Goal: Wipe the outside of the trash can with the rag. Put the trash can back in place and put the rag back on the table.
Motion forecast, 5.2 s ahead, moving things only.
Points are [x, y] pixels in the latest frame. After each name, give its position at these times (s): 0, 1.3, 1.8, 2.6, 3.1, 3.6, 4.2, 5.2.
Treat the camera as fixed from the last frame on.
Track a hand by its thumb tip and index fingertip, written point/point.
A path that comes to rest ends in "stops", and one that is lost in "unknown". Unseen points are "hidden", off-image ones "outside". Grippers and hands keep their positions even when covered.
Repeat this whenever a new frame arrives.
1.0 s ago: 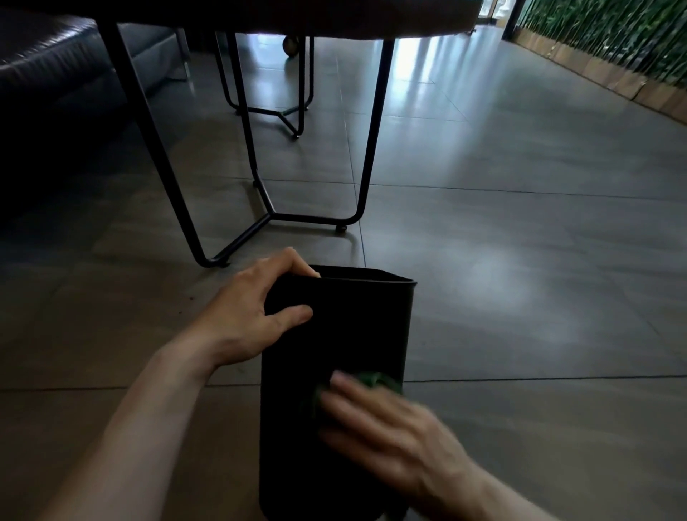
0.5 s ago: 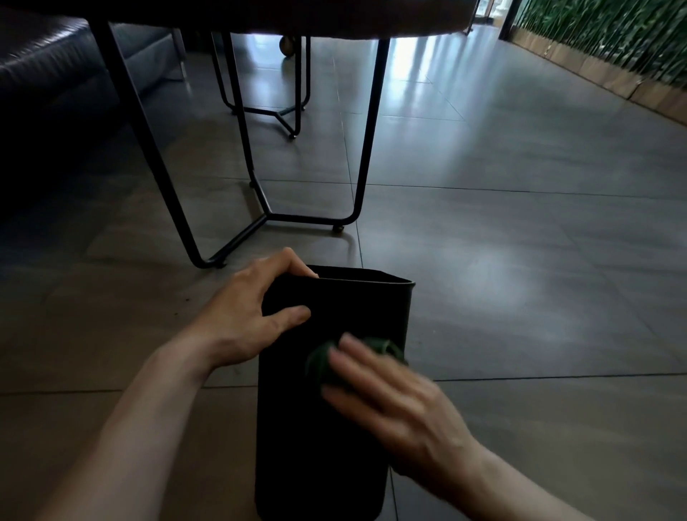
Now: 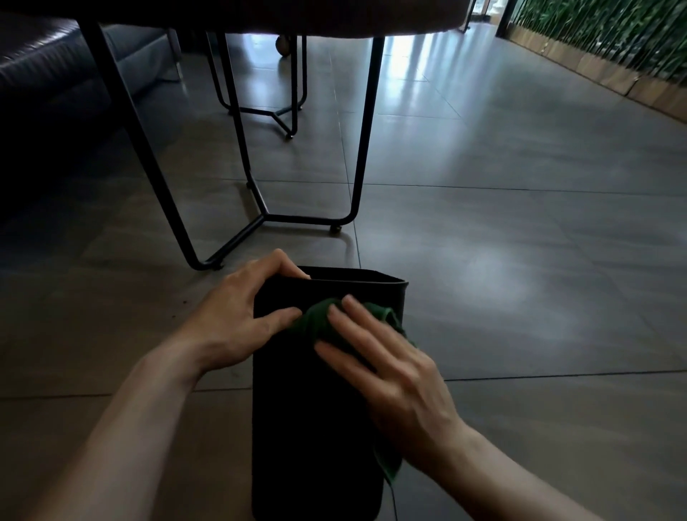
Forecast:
black trash can: [322, 391] [310, 377] [310, 361] [327, 342] [344, 324] stops
green rag: [352, 333] [448, 365] [449, 381] [453, 386] [583, 334] [540, 215] [489, 264] hidden
left hand: [302, 311]/[304, 284] [237, 323]/[266, 287] [218, 268]/[247, 299] [228, 284]/[239, 287] [276, 295]/[282, 298] [572, 202]/[520, 132] [454, 276]/[472, 242] unknown
right hand: [347, 362]/[326, 341] [416, 296]/[418, 309] [412, 317]/[411, 316] [421, 309]/[414, 313] [533, 249]/[514, 241] [551, 306]/[538, 161] [508, 292]/[490, 240] unknown

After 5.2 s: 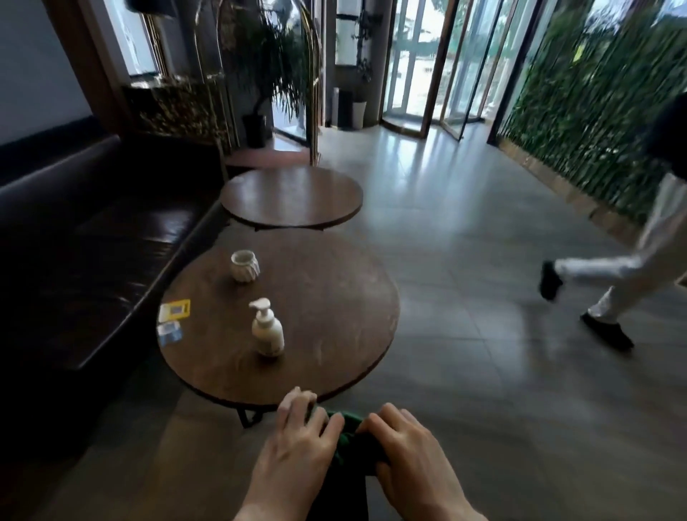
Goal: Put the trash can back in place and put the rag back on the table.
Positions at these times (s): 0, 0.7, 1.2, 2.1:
green rag: [352, 443] [361, 339] [350, 307] [352, 313]
left hand: [318, 449]/[324, 448] [333, 368]/[347, 341] [336, 313]/[341, 299] [340, 325]/[336, 306]
right hand: [375, 457]/[360, 433] [381, 331]/[368, 322] [365, 318]/[356, 305] [355, 326]/[349, 307]

